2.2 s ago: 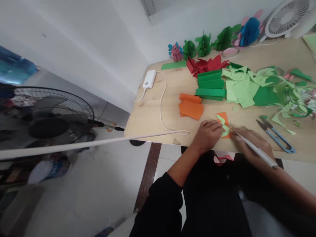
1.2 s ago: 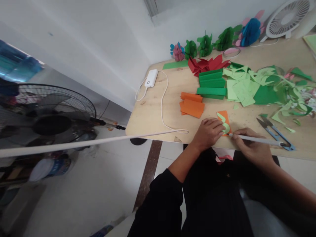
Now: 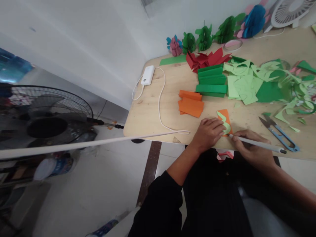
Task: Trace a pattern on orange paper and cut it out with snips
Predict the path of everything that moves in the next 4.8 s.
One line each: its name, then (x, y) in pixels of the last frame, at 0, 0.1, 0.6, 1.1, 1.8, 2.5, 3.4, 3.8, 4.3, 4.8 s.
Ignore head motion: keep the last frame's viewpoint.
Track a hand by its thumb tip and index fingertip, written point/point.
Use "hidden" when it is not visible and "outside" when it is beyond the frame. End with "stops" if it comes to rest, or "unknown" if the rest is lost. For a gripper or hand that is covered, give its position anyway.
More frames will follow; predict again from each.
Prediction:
white pen: (258, 144) (258, 143) (261, 144) (252, 147) (239, 147) (237, 150) stops
right hand: (233, 137)/(233, 138) (234, 137)/(234, 137) (236, 135)/(237, 136) (236, 135)/(230, 128) (231, 138)/(226, 128) (229, 139)/(225, 128) (229, 138)/(224, 127) stops

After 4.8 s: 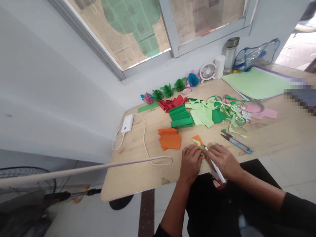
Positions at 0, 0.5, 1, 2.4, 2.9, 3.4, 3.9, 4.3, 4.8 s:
left hand: (201, 156)/(204, 153) (201, 155)/(204, 153) (202, 155)/(204, 153) (204, 153)/(204, 151) (204, 154)/(203, 150) (204, 150)/(198, 143) (203, 151)/(196, 142) (206, 157)/(196, 140) (205, 154)/(196, 141)

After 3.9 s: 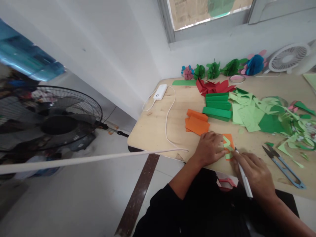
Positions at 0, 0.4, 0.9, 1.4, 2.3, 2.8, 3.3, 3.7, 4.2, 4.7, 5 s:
white pen: (244, 176) (245, 177) (245, 177) (245, 177) (244, 176) (246, 176) (245, 176) (246, 175) (246, 175) (249, 174) (247, 166)
left hand: (229, 153)/(224, 140) (229, 161)/(224, 139) (229, 158)/(224, 139) (229, 158)/(224, 139) (225, 160)/(226, 146) stops
right hand: (235, 162)/(231, 154) (236, 163)/(231, 152) (236, 162)/(232, 153) (236, 163)/(232, 153) (235, 162)/(232, 153) (236, 161)/(233, 153) (236, 162)/(231, 150) (236, 162)/(231, 148) (236, 161)/(230, 148) (237, 161)/(231, 151) (233, 154)/(228, 145)

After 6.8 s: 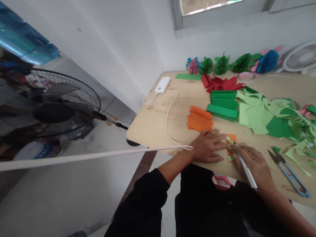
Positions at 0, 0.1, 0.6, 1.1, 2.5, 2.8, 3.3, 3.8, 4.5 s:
white pen: (246, 168) (246, 168) (262, 163) (260, 150) (252, 148) (252, 150) (253, 153) (256, 156) (249, 163)
right hand: (234, 155)/(230, 147) (234, 155)/(230, 148) (242, 150)/(237, 144) (234, 142)/(236, 139) (231, 141)/(233, 142) (231, 143)/(233, 143) (233, 145)/(234, 144) (235, 148)/(237, 147) (235, 151)/(230, 144)

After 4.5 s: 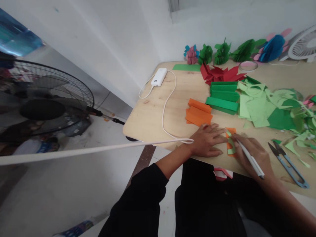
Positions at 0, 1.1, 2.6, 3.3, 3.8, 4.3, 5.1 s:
white pen: (249, 157) (262, 148) (258, 149) (247, 171) stops
left hand: (222, 153)/(228, 141) (221, 153)/(225, 143) (221, 152)/(226, 143) (221, 151)/(225, 142) (225, 165)/(230, 149) (221, 166)/(227, 152) (220, 167)/(227, 152)
right hand: (235, 145)/(229, 138) (235, 140)/(236, 141) (235, 138)/(236, 139) (236, 156)/(233, 147) stops

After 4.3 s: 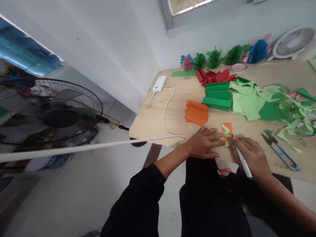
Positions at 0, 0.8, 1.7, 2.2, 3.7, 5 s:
white pen: (243, 159) (243, 161) (256, 155) (247, 158) (247, 160) (258, 147)
right hand: (233, 148)/(228, 140) (233, 148)/(227, 140) (237, 141)/(233, 138) (234, 144)/(231, 139) (233, 145)/(230, 141) (233, 139)/(231, 136)

